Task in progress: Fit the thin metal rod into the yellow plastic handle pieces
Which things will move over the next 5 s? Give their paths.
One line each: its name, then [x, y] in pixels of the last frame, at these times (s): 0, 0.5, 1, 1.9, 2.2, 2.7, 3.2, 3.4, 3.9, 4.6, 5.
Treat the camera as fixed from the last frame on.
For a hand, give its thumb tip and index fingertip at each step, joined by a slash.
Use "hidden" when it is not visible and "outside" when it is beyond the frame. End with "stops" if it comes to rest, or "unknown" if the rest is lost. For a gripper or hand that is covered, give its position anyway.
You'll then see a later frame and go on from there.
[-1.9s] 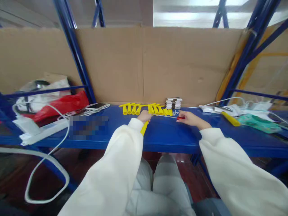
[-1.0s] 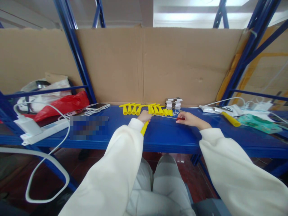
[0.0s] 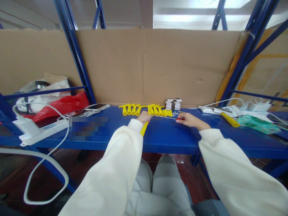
yellow plastic scraper handle: [144, 127] [145, 127] [144, 127] [145, 127] [147, 126] [148, 124] [148, 123] [148, 122] [153, 120] [160, 109] [162, 115]
left hand: [152, 117]/[152, 117] [152, 118]/[152, 117] [152, 117]/[153, 117] [153, 118]/[153, 118] [155, 116]/[155, 118] [154, 114]/[153, 112] [155, 113]/[152, 108] [157, 114]/[154, 108] [163, 117]/[164, 107] [157, 115]/[162, 107] [157, 121]/[163, 115]
right hand: [175, 120]/[179, 122] [176, 121]/[180, 120] [176, 120]/[178, 122] [177, 121]/[180, 121] [178, 120]/[180, 120] [181, 120]/[180, 120] [180, 121]/[179, 120] [181, 118]/[179, 119] [175, 117]/[175, 119] [173, 116]/[172, 116] [172, 115]/[172, 116]

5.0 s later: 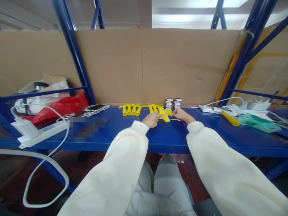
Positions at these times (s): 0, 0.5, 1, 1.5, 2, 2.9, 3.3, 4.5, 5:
yellow plastic scraper handle: [162, 115] [160, 114] [160, 114] [160, 114] [160, 112] [159, 106] [157, 122] stops
left hand: [157, 120]/[163, 115] [156, 119]/[161, 114] [156, 119]/[161, 114] [156, 119]/[161, 114] [156, 117]/[161, 111] [157, 114]/[161, 104] [164, 118]/[163, 107] [164, 120]/[164, 110] [163, 118]/[162, 109]
right hand: [172, 115]/[172, 116] [164, 115]/[164, 117] [164, 114]/[164, 116] [164, 116]/[164, 113] [164, 115]/[164, 115] [176, 110]/[174, 110] [177, 114]/[174, 114] [177, 116]/[175, 117] [167, 109]/[168, 110]

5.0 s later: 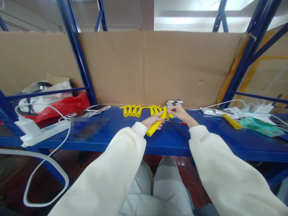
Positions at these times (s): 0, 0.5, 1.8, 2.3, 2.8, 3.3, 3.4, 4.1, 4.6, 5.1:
yellow plastic scraper handle: [157, 124] [156, 123] [155, 122] [154, 119] [153, 120] [152, 118] [151, 118] [149, 120] stops
red-handled screwdriver: [178, 122] [178, 122] [178, 122] [177, 122] [179, 120] [179, 113] stops
left hand: [164, 119]/[163, 111] [163, 119]/[163, 111] [163, 117]/[162, 109] [158, 114]/[156, 106] [158, 114]/[155, 105] [156, 112]/[151, 104] [156, 113]/[152, 104] [155, 115]/[153, 106] [155, 115]/[153, 107] [153, 116]/[151, 108]
right hand: [167, 111]/[169, 112] [164, 111]/[167, 112] [169, 109]/[170, 110] [179, 125]/[182, 123] [181, 124]/[184, 122] [181, 116]/[185, 115] [181, 115]/[185, 115] [180, 115]/[184, 114] [181, 116]/[184, 115] [180, 115]/[180, 116]

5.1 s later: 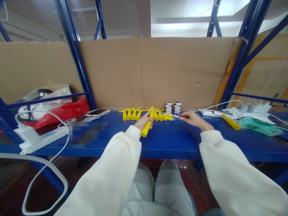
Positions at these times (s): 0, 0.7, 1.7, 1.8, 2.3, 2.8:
right hand: [179, 118]/[179, 118] [178, 122]/[182, 121] stops

